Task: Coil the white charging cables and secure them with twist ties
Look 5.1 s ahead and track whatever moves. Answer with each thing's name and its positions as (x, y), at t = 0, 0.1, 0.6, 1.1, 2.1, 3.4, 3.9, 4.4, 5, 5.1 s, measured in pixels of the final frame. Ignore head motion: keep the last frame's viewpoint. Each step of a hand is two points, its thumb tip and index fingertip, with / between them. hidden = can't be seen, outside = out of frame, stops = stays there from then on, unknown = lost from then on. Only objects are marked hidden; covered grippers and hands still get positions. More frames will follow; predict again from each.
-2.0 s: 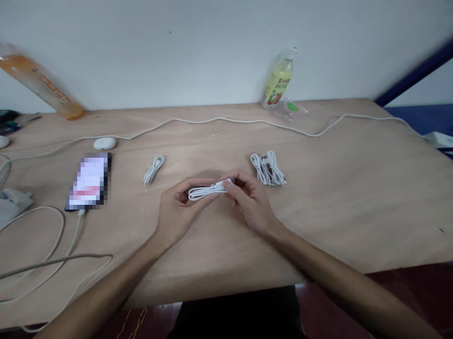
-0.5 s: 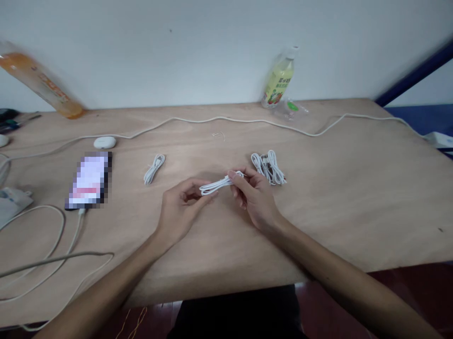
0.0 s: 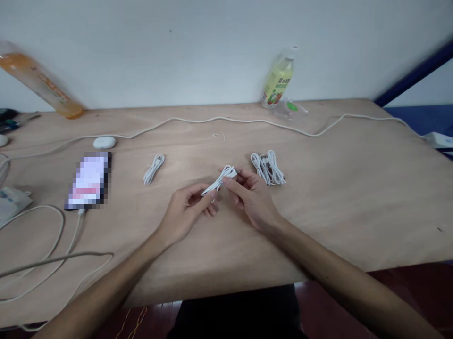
left hand: (222, 192)/(221, 198) (226, 199)/(223, 197) (222, 189)/(226, 197) (220, 189)/(223, 197) (216, 191)/(222, 198) (221, 190)/(222, 205) (221, 194)/(221, 203) (219, 191)/(219, 205) stops
right hand: (220, 177)/(216, 171) (219, 177)/(218, 172) (217, 183)/(220, 178) (218, 178)/(218, 184) (216, 182)/(219, 189) (215, 184)/(219, 191) (217, 184)/(218, 190) (217, 183)/(218, 188) (218, 187)/(218, 190) (219, 187)/(218, 190)

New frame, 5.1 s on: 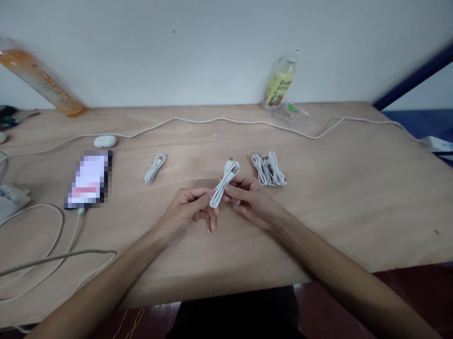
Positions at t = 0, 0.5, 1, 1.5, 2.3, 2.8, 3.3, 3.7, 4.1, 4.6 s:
coiled white charging cable: (224, 184) (223, 182) (223, 181) (223, 181) (224, 181) (225, 180) (214, 185) (215, 196) (223, 189) (281, 168)
left hand: (223, 194)/(221, 208) (222, 195)/(219, 209) (220, 191)/(221, 202) (222, 191)/(223, 195) (230, 200)/(223, 195) (224, 194)/(228, 197) (211, 179)/(212, 172) (213, 182)/(213, 166) (217, 187)/(217, 173) (216, 185)/(219, 178)
right hand: (222, 187)/(220, 190) (221, 185)/(221, 190) (221, 184)/(217, 185) (217, 184)/(212, 180) (216, 184)/(220, 184) (223, 176)/(215, 181) (220, 178)/(218, 188) (212, 195)/(207, 196) (217, 185)/(217, 191) (261, 157)/(267, 169)

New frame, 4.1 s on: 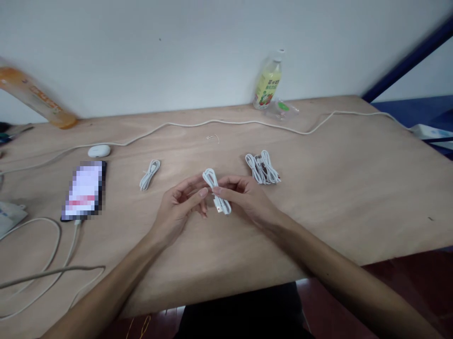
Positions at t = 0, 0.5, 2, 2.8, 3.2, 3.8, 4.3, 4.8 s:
coiled white charging cable: (217, 191) (272, 167) hidden (259, 166) stops
coiled white charging cable: (149, 174) (149, 174) (148, 172) (212, 180) (218, 181) stops
white twist tie: hidden hidden hidden (207, 181) (214, 185) stops
left hand: (211, 190)/(210, 175) (209, 188)/(213, 181) (160, 175)/(151, 164) (219, 181)/(209, 170) (221, 184)/(222, 176) (222, 184)/(227, 177) (220, 182)/(218, 180) (213, 176)/(218, 185)
right hand: (209, 188)/(211, 194) (251, 157)/(258, 168) (237, 163)/(240, 160) (211, 175)/(210, 180) (217, 176)/(212, 175) (219, 174)/(212, 174) (218, 175)/(213, 174) (220, 172)/(209, 173)

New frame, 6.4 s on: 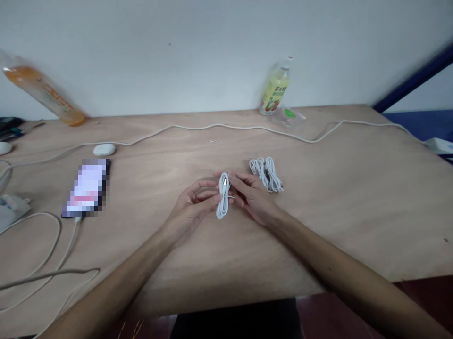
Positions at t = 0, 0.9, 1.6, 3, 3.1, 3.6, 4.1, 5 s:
coiled white charging cable: (224, 195) (222, 194) (221, 194) (212, 188) stops
white twist tie: (229, 197) (227, 195) (226, 196) (219, 188) stops
left hand: (226, 196)/(219, 186) (225, 196)/(219, 188) (226, 196)/(219, 184) (217, 189)/(209, 181) (217, 190)/(210, 182) (218, 188)/(209, 178) (217, 188)/(206, 181) (220, 188)/(192, 195)
right hand: (225, 174)/(211, 181) (224, 176)/(218, 186) (220, 178)/(219, 182) (221, 184)/(221, 192) (221, 184)/(220, 193) (217, 184)/(221, 193) (218, 190)/(219, 197) (220, 192)/(224, 203)

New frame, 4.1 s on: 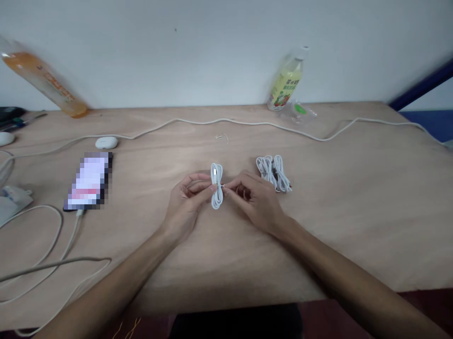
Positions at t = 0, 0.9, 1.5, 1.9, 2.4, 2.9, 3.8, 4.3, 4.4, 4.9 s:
coiled white charging cable: (217, 186) (218, 187) (218, 189) (220, 189) (220, 188) (219, 184) (223, 184) (227, 187) (226, 188) (232, 196)
left hand: (223, 186)/(210, 179) (226, 187)/(196, 193) (226, 189)/(194, 197) (225, 191)/(195, 199) (225, 191)/(198, 196) (223, 185)/(217, 173) (230, 195)/(231, 202) (235, 199)/(234, 204) (234, 199)/(235, 202) (239, 207)/(244, 207)
right hand: (223, 188)/(223, 195) (225, 190)/(229, 202) (225, 193)/(230, 201) (227, 191)/(230, 197) (227, 184)/(232, 194) (225, 182)/(229, 192) (226, 178)/(230, 188) (225, 180)/(228, 191) (225, 181)/(228, 191) (221, 194)/(231, 201)

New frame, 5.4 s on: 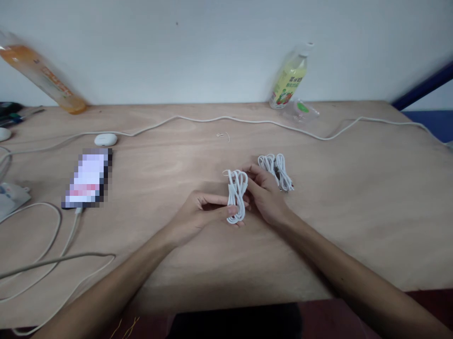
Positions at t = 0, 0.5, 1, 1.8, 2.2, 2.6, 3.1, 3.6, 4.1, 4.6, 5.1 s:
coiled white charging cable: (236, 196) (215, 186) stops
white twist tie: (229, 172) (235, 170) (229, 178) (221, 186) (222, 188) (220, 186) (224, 192) (220, 189) stops
left hand: (245, 208)/(247, 214) (221, 192)/(217, 191) (224, 192)/(223, 190) (222, 188)/(221, 197) (216, 188)/(220, 194) (219, 187)/(219, 196) (221, 193)/(222, 200) (221, 190)/(219, 197) (223, 191)/(221, 198) (222, 189)/(218, 198) (223, 187)/(220, 198)
right hand: (230, 175)/(236, 180) (234, 171)/(242, 180) (229, 180)/(234, 189) (229, 186)/(222, 192) (222, 186)/(229, 194) (221, 189)/(226, 194) (222, 194)/(229, 198) (223, 190)/(221, 194) (227, 190)/(224, 195) stops

